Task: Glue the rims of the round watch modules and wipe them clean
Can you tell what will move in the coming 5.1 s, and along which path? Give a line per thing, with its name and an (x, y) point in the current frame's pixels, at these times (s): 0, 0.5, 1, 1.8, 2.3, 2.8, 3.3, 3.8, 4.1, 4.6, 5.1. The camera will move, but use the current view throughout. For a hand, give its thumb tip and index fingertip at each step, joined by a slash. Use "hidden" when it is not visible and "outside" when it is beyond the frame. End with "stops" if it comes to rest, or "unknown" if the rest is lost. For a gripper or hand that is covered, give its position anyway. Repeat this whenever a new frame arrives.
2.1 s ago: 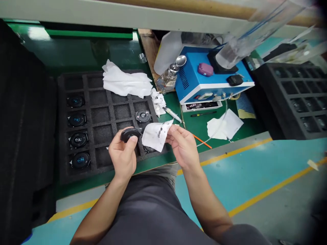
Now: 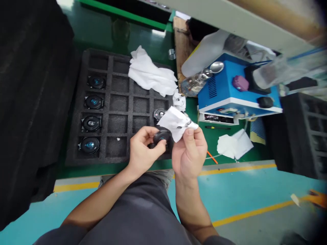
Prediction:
round black watch module: (161, 138) (159, 138) (157, 140) (145, 131) (148, 130) (150, 129) (159, 136) (153, 143) (155, 141) stops
stained white wipe: (176, 123) (187, 129) (180, 132) (181, 137) (168, 144) (172, 148) (188, 132) (162, 128) (165, 128) stops
left hand: (165, 142)/(161, 135) (164, 140)/(163, 133) (164, 141)/(166, 133) (150, 133)/(143, 125) (154, 131)/(146, 124) (155, 132)/(149, 123) (163, 138)/(164, 129) (163, 141)/(164, 144) (162, 141)/(163, 146) (161, 140)/(166, 137) (161, 139)/(166, 130)
right hand: (186, 130)/(183, 131) (193, 137)/(191, 137) (178, 141)/(179, 138) (193, 138)/(185, 138) (181, 127)/(181, 132) (183, 152)/(181, 148) (193, 137)/(193, 138) (169, 138)/(160, 139) (170, 138)/(160, 139) (166, 138)/(159, 135) (166, 139)/(161, 132)

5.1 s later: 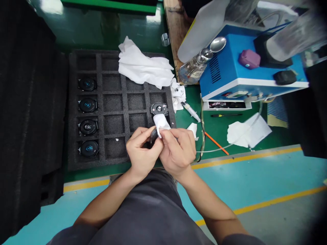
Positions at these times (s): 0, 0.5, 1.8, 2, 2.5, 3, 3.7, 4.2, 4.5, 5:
round black watch module: (153, 137) (155, 134) (159, 134) (165, 136) (158, 141) (160, 139) (165, 139) (158, 136) (163, 140) (163, 141)
stained white wipe: (161, 124) (171, 129) (179, 135) (188, 131) (172, 132) (173, 133) (189, 136) (173, 135) (178, 140) (181, 138)
left hand: (158, 137)/(162, 126) (158, 135)/(158, 126) (165, 136)/(162, 126) (169, 140)/(171, 130) (168, 142)/(173, 135) (167, 142)/(173, 134) (168, 141)/(174, 131) (165, 139)/(170, 132) stops
right hand: (164, 136)/(156, 130) (180, 132)/(175, 130) (183, 132)/(182, 133) (191, 129)/(190, 132) (174, 138)/(168, 132) (173, 138)/(167, 139) (192, 135)/(189, 135) (177, 138)/(169, 137) (182, 143)/(176, 141) (185, 137)/(179, 137)

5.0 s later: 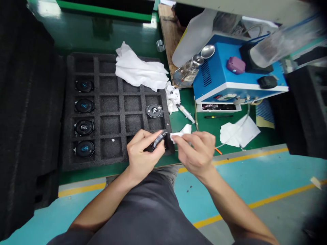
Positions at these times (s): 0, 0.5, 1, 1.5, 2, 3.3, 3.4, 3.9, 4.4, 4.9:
round black watch module: (159, 140) (155, 135) (152, 134) (155, 138) (158, 139) (151, 130) (150, 129) (153, 134) (152, 134) (158, 138)
stained white wipe: (176, 137) (166, 130) (163, 131) (168, 131) (171, 133) (160, 129) (160, 137) (169, 131) (164, 134) (174, 133)
left hand: (161, 139)/(165, 129) (161, 138)/(163, 129) (160, 137)/(162, 127) (160, 138)/(164, 128) (161, 138)/(168, 130) (155, 133)/(151, 128) (155, 133)/(147, 131) (158, 136)/(157, 127) (156, 136)/(155, 128) (162, 141)/(155, 117)
right hand: (179, 136)/(174, 136) (168, 134)/(162, 133) (166, 134)/(163, 131) (171, 135)/(164, 131) (175, 137)/(169, 135) (163, 133)/(156, 130) (163, 131)/(159, 131) (172, 132)/(169, 130) (168, 132)/(164, 131) (177, 129)/(177, 124)

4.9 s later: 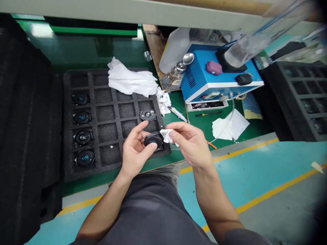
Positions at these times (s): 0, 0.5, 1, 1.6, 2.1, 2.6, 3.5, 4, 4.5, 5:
round black watch module: (153, 142) (163, 149) (161, 150) (146, 138) (150, 135) (147, 140) (149, 142) (152, 139) (149, 139) (148, 137)
stained white wipe: (167, 135) (168, 133) (167, 137) (181, 64) (166, 126) (152, 131) (157, 138) (166, 143) (161, 129) (169, 129)
left hand: (157, 144)/(149, 123) (163, 154)/(166, 133) (163, 155)/(163, 135) (152, 139)/(147, 135) (153, 138)/(151, 135) (152, 138)/(151, 137) (153, 141)/(154, 137) (154, 141)/(154, 139) (153, 140)/(147, 140) (154, 139)/(146, 136)
right hand: (169, 131)/(169, 127) (170, 138)/(169, 128) (164, 136)/(162, 132) (177, 65)/(177, 65) (163, 121)/(160, 122) (160, 131)/(152, 131) (157, 136)/(153, 140) (163, 140)/(163, 141) (162, 130)/(158, 131) (167, 126)/(164, 128)

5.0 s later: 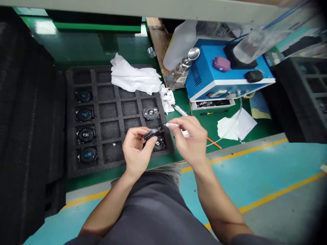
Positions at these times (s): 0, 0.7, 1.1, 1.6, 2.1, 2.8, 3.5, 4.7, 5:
round black watch module: (151, 134) (153, 133) (152, 139) (152, 141) (157, 135) (153, 138) (153, 139) (156, 137) (155, 140)
stained white wipe: (172, 126) (156, 139) (159, 136) (157, 139) (168, 128) (161, 134) (161, 134) (164, 132) (165, 134)
left hand: (157, 136)/(149, 133) (157, 138)/(155, 137) (156, 138)/(155, 138) (156, 139)/(156, 140) (158, 139)/(156, 139) (156, 138)/(156, 136) (156, 138)/(156, 137) (156, 140)/(160, 133) (156, 141)/(160, 133)
right hand: (171, 123)/(167, 125) (162, 135)/(157, 137) (160, 136)/(155, 138) (160, 136)/(155, 138) (166, 129)/(163, 129) (165, 131)/(161, 131) (160, 135)/(156, 136) (160, 134)/(156, 136) (159, 136)/(155, 140)

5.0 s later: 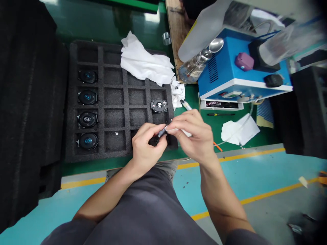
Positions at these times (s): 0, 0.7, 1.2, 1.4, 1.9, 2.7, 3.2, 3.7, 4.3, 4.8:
round black watch module: (161, 133) (158, 126) (157, 127) (157, 126) (154, 131) (161, 129) stops
stained white wipe: (174, 129) (207, 63) (209, 46) (192, 86) (162, 127) (172, 131) (178, 127) (167, 132) (166, 135) (182, 133)
left hand: (161, 135)/(167, 128) (161, 131)/(157, 124) (162, 130)/(157, 127) (162, 130)/(157, 128) (162, 131)/(160, 129) (163, 132)/(161, 131) stops
right hand: (167, 130)/(163, 134) (204, 64)/(202, 66) (206, 52)/(200, 54) (191, 83)/(188, 83) (166, 125)/(161, 127) (175, 131)/(170, 131) (181, 125)/(176, 129) (169, 131)/(164, 132) (168, 131)/(163, 134) (181, 131)/(180, 133)

